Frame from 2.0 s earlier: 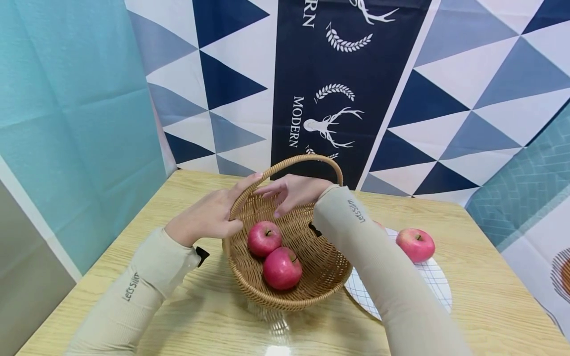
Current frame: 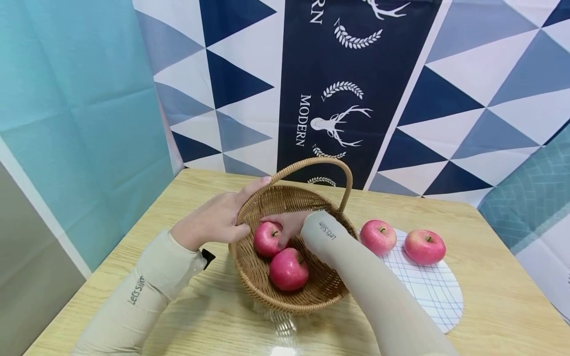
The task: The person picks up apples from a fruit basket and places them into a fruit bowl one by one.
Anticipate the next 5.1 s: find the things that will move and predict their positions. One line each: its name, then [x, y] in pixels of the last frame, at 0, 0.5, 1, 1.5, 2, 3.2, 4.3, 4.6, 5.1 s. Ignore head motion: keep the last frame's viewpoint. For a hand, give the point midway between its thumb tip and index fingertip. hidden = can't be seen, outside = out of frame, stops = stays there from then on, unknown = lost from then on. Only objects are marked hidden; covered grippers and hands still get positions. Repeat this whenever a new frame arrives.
red apple: [269, 239] [270, 240] [264, 240] [259, 241] [261, 238] [283, 219] [318, 222] [328, 229] [344, 232]
right hand: [278, 235] [279, 236] [273, 241] [265, 242] [269, 241] [288, 219] [323, 224] [333, 231] [348, 234]

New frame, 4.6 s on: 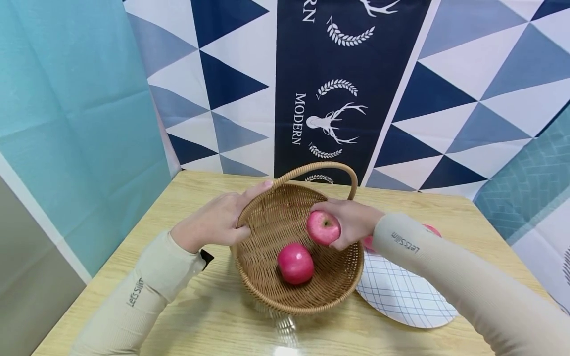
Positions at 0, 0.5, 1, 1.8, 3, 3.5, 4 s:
red apple: [324, 226] [340, 229] [358, 228] [407, 234] [462, 244] [455, 254] [444, 264]
right hand: [330, 228] [345, 231] [362, 229] [409, 236] [464, 240] [460, 247] [450, 258]

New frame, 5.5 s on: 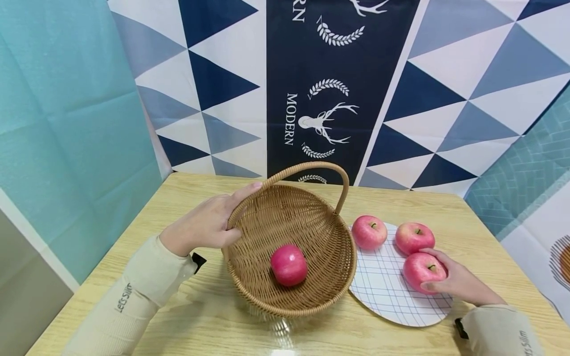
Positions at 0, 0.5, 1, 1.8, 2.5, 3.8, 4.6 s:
red apple: [424, 272] [422, 272] [408, 267] stops
right hand: [431, 267] [430, 266] [439, 247] [401, 231] [377, 233] [319, 225] [302, 245]

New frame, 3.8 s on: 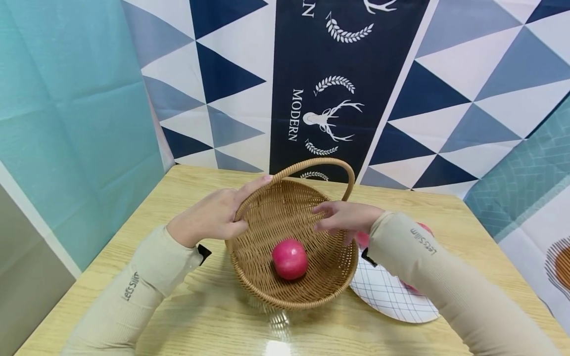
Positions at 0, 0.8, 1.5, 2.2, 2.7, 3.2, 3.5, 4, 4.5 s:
red apple: [289, 258] [289, 258] [280, 260] [266, 264] [263, 262] [262, 262] [261, 263] [265, 262] [267, 246]
right hand: [321, 221] [303, 241] [290, 257] [267, 267] [265, 265] [269, 264] [269, 267] [269, 263] [271, 247]

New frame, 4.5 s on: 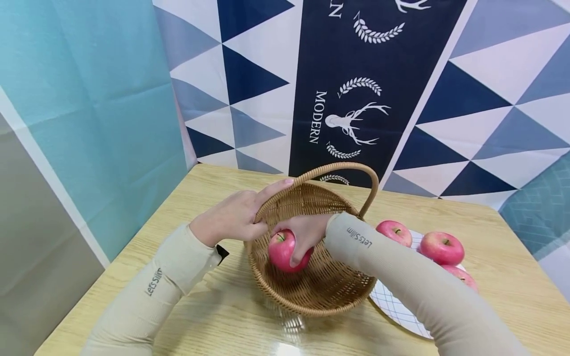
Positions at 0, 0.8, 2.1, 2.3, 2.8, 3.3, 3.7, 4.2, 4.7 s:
red apple: [289, 251] [304, 225] [339, 220] [341, 219] [352, 221] [368, 226] [388, 228] [424, 229] [439, 221]
left hand: [287, 203] [287, 202] [283, 200] [282, 200] [281, 201] [278, 197] stops
right hand: [292, 251] [308, 226] [342, 222] [345, 221] [356, 221] [371, 227] [390, 229] [427, 231] [443, 218]

